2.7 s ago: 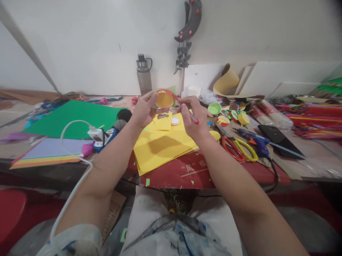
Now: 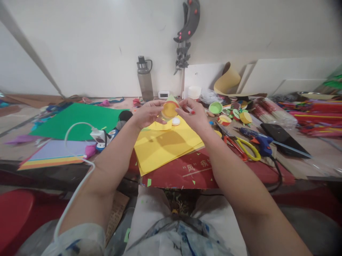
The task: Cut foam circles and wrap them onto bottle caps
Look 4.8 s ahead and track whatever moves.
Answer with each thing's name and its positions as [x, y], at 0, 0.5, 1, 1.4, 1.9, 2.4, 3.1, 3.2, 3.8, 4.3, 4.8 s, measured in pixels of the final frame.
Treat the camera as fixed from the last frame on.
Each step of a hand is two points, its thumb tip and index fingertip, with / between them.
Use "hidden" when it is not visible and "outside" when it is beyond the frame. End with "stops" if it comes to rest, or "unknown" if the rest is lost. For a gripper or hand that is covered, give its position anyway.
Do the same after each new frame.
yellow round cap with red sides: [170, 110] [168, 109] [164, 101] [166, 102] [164, 99] [162, 98] [161, 96] [160, 97] [176, 123] [174, 123] [189, 116]
light green foam piece: [172, 100] [169, 99] [172, 99] [162, 92] [160, 91] [158, 90] [155, 87] [155, 86] hidden hidden [176, 123]
red pen: [189, 110] [188, 111] [185, 115] [185, 115] [184, 115] [183, 115] [184, 116] [186, 115] [185, 125] [184, 130] [184, 130]
left hand: [166, 109]/[170, 105] [167, 100]/[170, 103] [156, 95]/[162, 94] [159, 96]/[165, 96] [156, 91]/[160, 93] [154, 91]/[157, 91] [153, 89]/[155, 87] [151, 89]/[155, 87] [176, 115]/[177, 117] [177, 112]/[174, 116] [181, 122]/[177, 121]
right hand: [176, 110]/[179, 108] [175, 107]/[178, 106] [177, 107]/[174, 105] [177, 108]/[173, 106] [177, 108]/[174, 107] [176, 110]/[172, 107] [176, 110]/[173, 109] [178, 108]/[175, 107] [188, 128]/[187, 123] [179, 116]/[178, 115] [197, 115]/[194, 114]

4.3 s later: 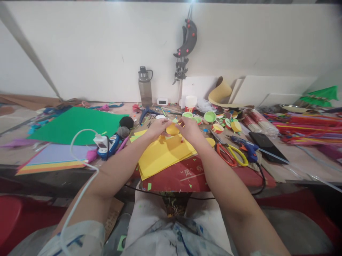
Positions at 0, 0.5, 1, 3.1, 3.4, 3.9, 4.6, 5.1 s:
yellow round cap with red sides: [173, 129] [186, 124] [181, 124] [184, 127] [184, 127] [184, 127] hidden hidden
light green foam piece: hidden [175, 130] [168, 123] [163, 110] [176, 106] [184, 111] [167, 106] [168, 106]
red-handled scissors: [223, 151] [223, 151] [223, 151] [209, 119] [205, 108] [210, 111] [188, 121] [187, 121]
left hand: [176, 120]/[173, 124] [179, 130]/[176, 129] [169, 120]/[167, 119] [166, 110]/[163, 106] [180, 107]/[177, 105] [189, 115]/[185, 112] [177, 103]/[170, 98] [180, 105]/[169, 97]
right hand: [178, 123]/[177, 123] [194, 123]/[191, 122] [187, 120]/[185, 117] [194, 129]/[202, 110] [194, 107]/[199, 105] [197, 110]/[201, 105] [178, 121]/[179, 122] unknown

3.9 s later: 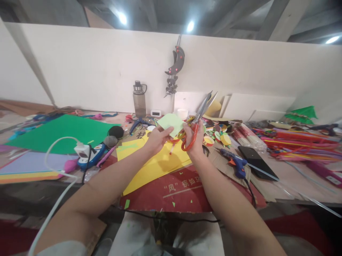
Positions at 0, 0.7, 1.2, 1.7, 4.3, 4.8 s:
light green foam piece: [171, 124] [155, 118] stops
red-handled scissors: [196, 124] [173, 133] [172, 134] [172, 134] hidden [172, 134]
left hand: [175, 127]/[173, 124] [163, 116]/[158, 111] [165, 117]/[157, 110] [163, 118]/[157, 111] [165, 118]/[158, 109] [163, 118]/[160, 112]
right hand: [184, 123]/[189, 119] [163, 133]/[166, 134] unknown

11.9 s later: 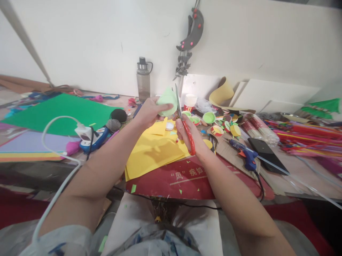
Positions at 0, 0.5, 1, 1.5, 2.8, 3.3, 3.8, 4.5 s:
left hand: [177, 106]/[171, 106] [177, 106]/[171, 105] [175, 102]/[169, 101] [175, 104]/[168, 103] [174, 101]/[169, 100] [174, 102]/[170, 100] [174, 100]/[169, 99] [173, 96]/[168, 97]

